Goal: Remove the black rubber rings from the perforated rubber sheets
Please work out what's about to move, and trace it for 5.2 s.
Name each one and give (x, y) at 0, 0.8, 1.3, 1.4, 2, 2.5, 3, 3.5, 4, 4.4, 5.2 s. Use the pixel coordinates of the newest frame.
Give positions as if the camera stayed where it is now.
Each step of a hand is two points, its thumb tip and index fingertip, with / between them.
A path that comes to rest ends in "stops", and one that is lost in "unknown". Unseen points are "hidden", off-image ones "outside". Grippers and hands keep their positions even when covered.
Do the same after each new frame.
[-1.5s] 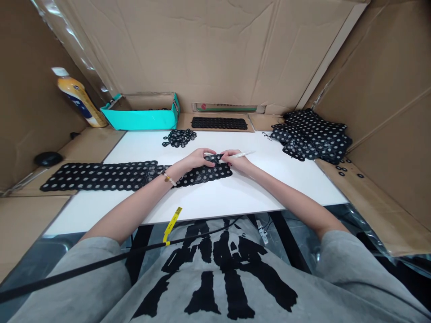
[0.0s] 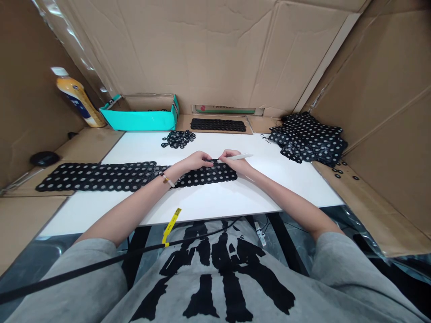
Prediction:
left hand: (215, 166)/(213, 166) (214, 170)/(214, 161) (215, 169)/(218, 163) (215, 169)/(219, 163) (216, 166)/(217, 160) (218, 166)/(218, 157) (217, 163)/(217, 155) (217, 164)/(218, 156) (216, 164)/(218, 156) (219, 170)/(223, 158) (217, 168)/(220, 156)

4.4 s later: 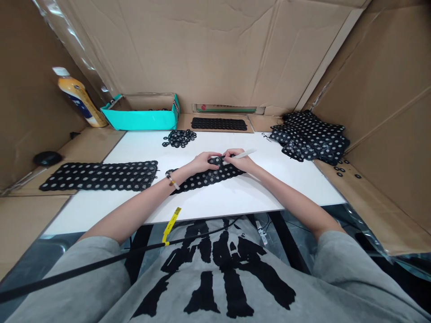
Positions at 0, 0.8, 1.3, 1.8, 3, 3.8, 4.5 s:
left hand: (220, 168)/(224, 157) (218, 167)/(221, 154) (219, 165)/(220, 154) (220, 165)/(221, 151) stops

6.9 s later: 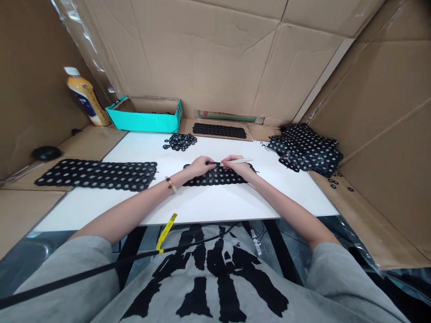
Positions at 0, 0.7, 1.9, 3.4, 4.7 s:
left hand: (216, 165)/(215, 167) (216, 168)/(216, 169) (214, 169)/(213, 168) (213, 173)/(215, 166) (213, 175)/(213, 169)

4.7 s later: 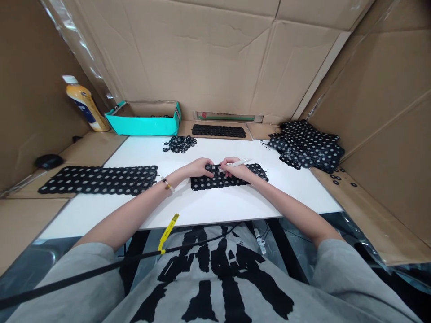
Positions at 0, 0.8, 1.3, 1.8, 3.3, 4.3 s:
black perforated rubber sheet: (228, 176) (227, 175) (230, 175) (234, 175) (234, 175) (241, 175)

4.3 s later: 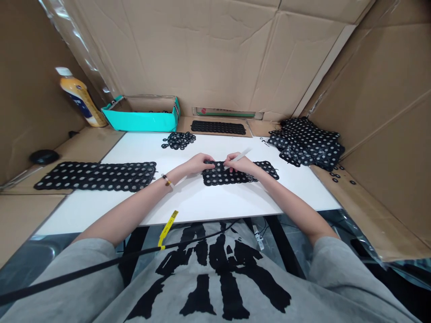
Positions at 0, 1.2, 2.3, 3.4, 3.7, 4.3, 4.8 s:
left hand: (216, 167)/(215, 167) (214, 171)/(216, 159) (219, 166)/(217, 166) (217, 166)/(218, 158) (216, 166)/(217, 158) (216, 167)/(216, 158) (216, 172)/(220, 163)

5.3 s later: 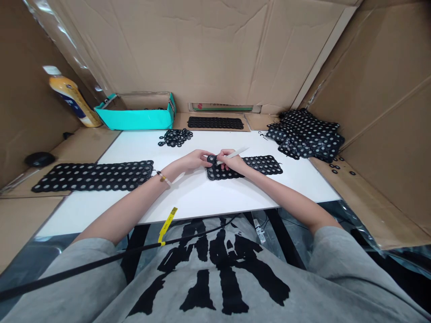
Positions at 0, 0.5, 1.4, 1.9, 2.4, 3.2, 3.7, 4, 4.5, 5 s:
left hand: (214, 167)/(218, 159) (213, 164)/(215, 155) (213, 164)/(208, 165) (212, 162)/(212, 158) (214, 161)/(213, 153) (213, 161)/(213, 152) (210, 167)/(212, 159) (211, 165)/(215, 157) (210, 164)/(213, 156) (212, 160)/(207, 161)

